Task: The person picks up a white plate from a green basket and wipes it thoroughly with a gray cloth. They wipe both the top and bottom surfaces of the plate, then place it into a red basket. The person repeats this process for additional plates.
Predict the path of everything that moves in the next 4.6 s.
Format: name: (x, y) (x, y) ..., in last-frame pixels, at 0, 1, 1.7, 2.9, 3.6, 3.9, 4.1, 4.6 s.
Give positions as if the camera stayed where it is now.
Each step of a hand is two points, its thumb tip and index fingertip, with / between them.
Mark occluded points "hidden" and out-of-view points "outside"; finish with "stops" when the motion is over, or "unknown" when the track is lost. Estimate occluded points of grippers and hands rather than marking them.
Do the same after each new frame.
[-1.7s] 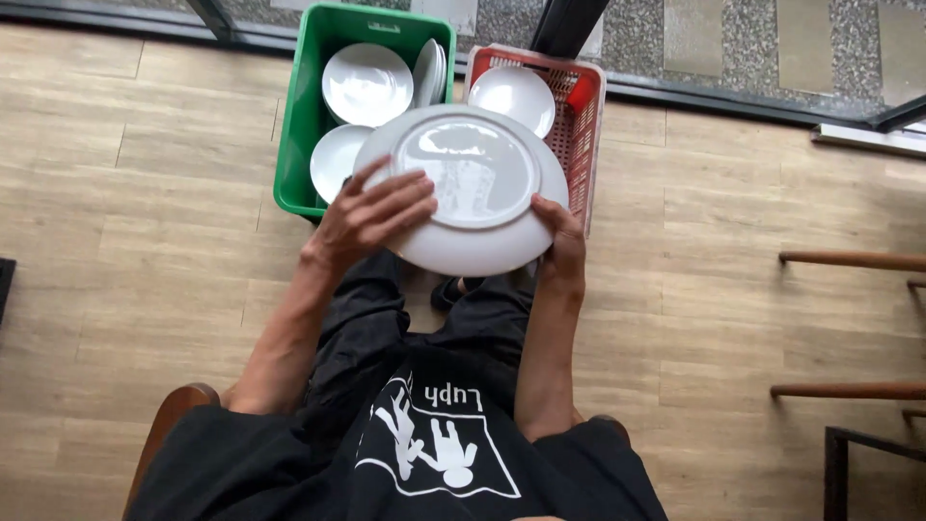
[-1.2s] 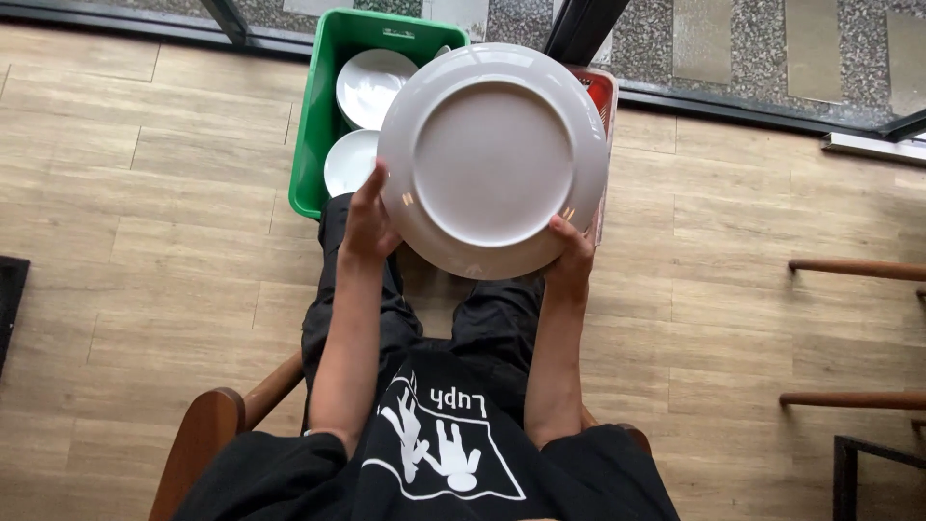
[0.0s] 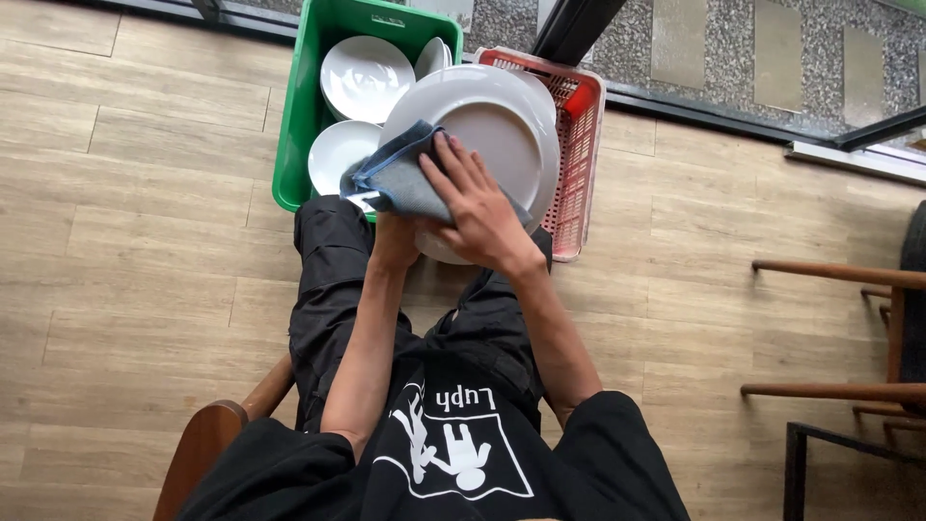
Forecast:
large white plate: (469, 164) (433, 133) (451, 147) (459, 153) (466, 154) (442, 147) (426, 140) (434, 139)
gray cloth with blue trim: (409, 177) (459, 173) (425, 82) (372, 131) (387, 128) (458, 83) (484, 115) (431, 174)
left hand: (427, 193)/(419, 175) (408, 198)/(392, 161) (419, 201)/(404, 164) (427, 206)/(405, 164) (435, 206)/(415, 168) (415, 204)/(393, 167) (408, 202)/(385, 164) (423, 208)/(413, 179)
right hand: (412, 221)/(418, 155) (454, 217)/(476, 162) (418, 91)/(419, 34) (378, 164)/(354, 115) (377, 149)/(358, 104) (473, 68)/(470, 30) (499, 121)/(519, 80) (406, 227)/(420, 174)

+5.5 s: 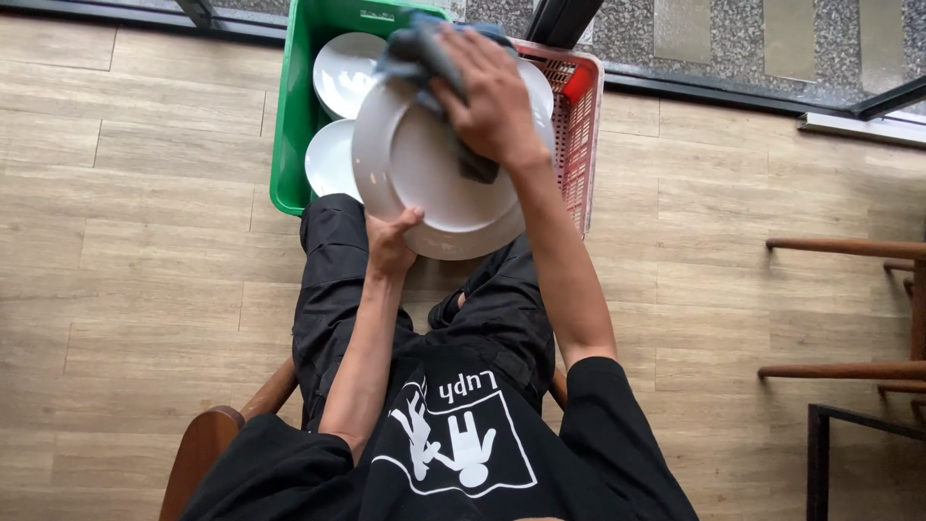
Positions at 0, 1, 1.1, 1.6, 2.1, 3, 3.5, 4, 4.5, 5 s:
large white plate: (450, 153) (437, 143) (450, 146) (441, 147) (424, 143) (449, 148) (426, 145) (425, 116) (445, 122) (445, 133)
gray cloth with blue trim: (441, 75) (414, 143) (396, 141) (408, 76) (493, 130) (370, 150) (441, 84) (467, 160) (395, 141) (409, 76)
left hand: (423, 209)/(402, 167) (416, 209)/(364, 159) (418, 209)/(371, 160) (403, 206)/(392, 170) (401, 207)/(378, 167) (410, 204)/(392, 173) (403, 206)/(385, 170) (407, 183)/(399, 158) (418, 188)/(395, 153) (416, 190)/(402, 153)
right hand: (432, 85)/(436, 30) (406, 176)/(400, 122) (383, 190)/(366, 135) (387, 96)/(386, 37) (494, 140)/(526, 101) (357, 191)/(327, 157) (451, 79)/(453, 29) (460, 186)/(476, 145) (386, 170)/(361, 128) (412, 60)/(409, 16)

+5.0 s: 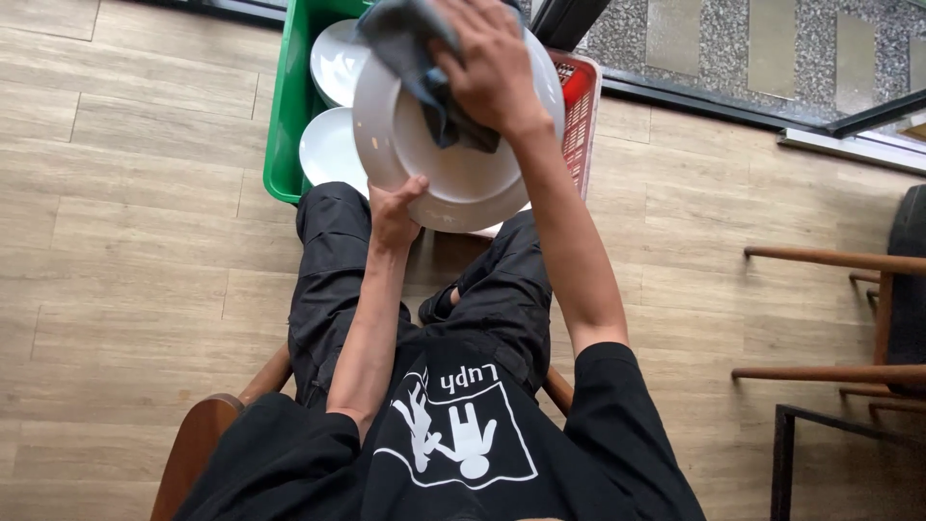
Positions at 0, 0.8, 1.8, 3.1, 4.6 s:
large white plate: (459, 122) (424, 102) (451, 124) (426, 104) (424, 111)
gray cloth with blue trim: (427, 61) (439, 145) (440, 60) (408, 134) (468, 159)
left hand: (428, 178)/(413, 139) (407, 168)/(391, 136) (420, 181)/(401, 140) (414, 174)/(394, 143) (414, 174)/(400, 151)
right hand: (432, 45)/outside (417, 182)/(425, 136) (440, 40)/outside (397, 172)/(377, 125) (450, 188)/(465, 145)

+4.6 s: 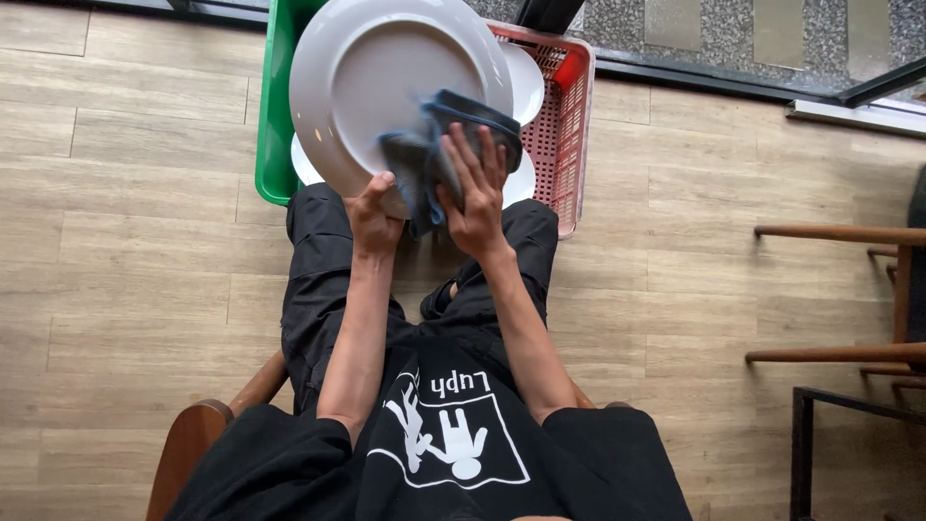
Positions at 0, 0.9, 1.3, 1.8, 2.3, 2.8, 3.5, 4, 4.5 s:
large white plate: (401, 104) (415, 116) (439, 124) (478, 177) (470, 173) (465, 164) (418, 146) (438, 155) (421, 147)
gray cloth with blue trim: (449, 151) (447, 53) (521, 81) (582, 120) (584, 136) (470, 105) (454, 155) (418, 94) (392, 185)
left hand: (395, 169)/(379, 147) (400, 178)/(367, 138) (434, 195)/(411, 173) (333, 182)/(339, 142) (348, 192)/(394, 132) (395, 209)/(414, 174) (342, 204)/(346, 141) (364, 205)/(374, 141) (329, 202)/(346, 144)
right hand: (433, 181)/(444, 137) (458, 20)/(456, 14) (531, 45)/(520, 82) (549, 92)/(539, 125) (591, 106)/(582, 140) (456, 101)/(482, 58) (438, 194)/(447, 137) (407, 131)/(413, 67) (391, 234)/(367, 182)

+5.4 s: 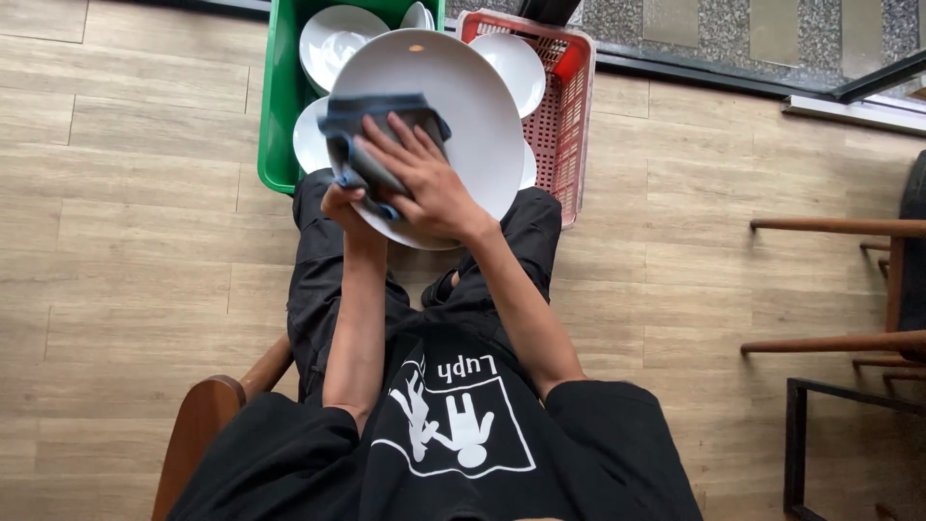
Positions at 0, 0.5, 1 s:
large white plate: (424, 139) (447, 143) (453, 154)
gray cloth with blue trim: (379, 148) (498, 124) (410, 177)
left hand: (356, 190)/(360, 150) (365, 190)/(386, 113) (360, 187)/(378, 154)
right hand: (382, 189)/(360, 136) (483, 156)/(489, 100) (420, 219)/(384, 186)

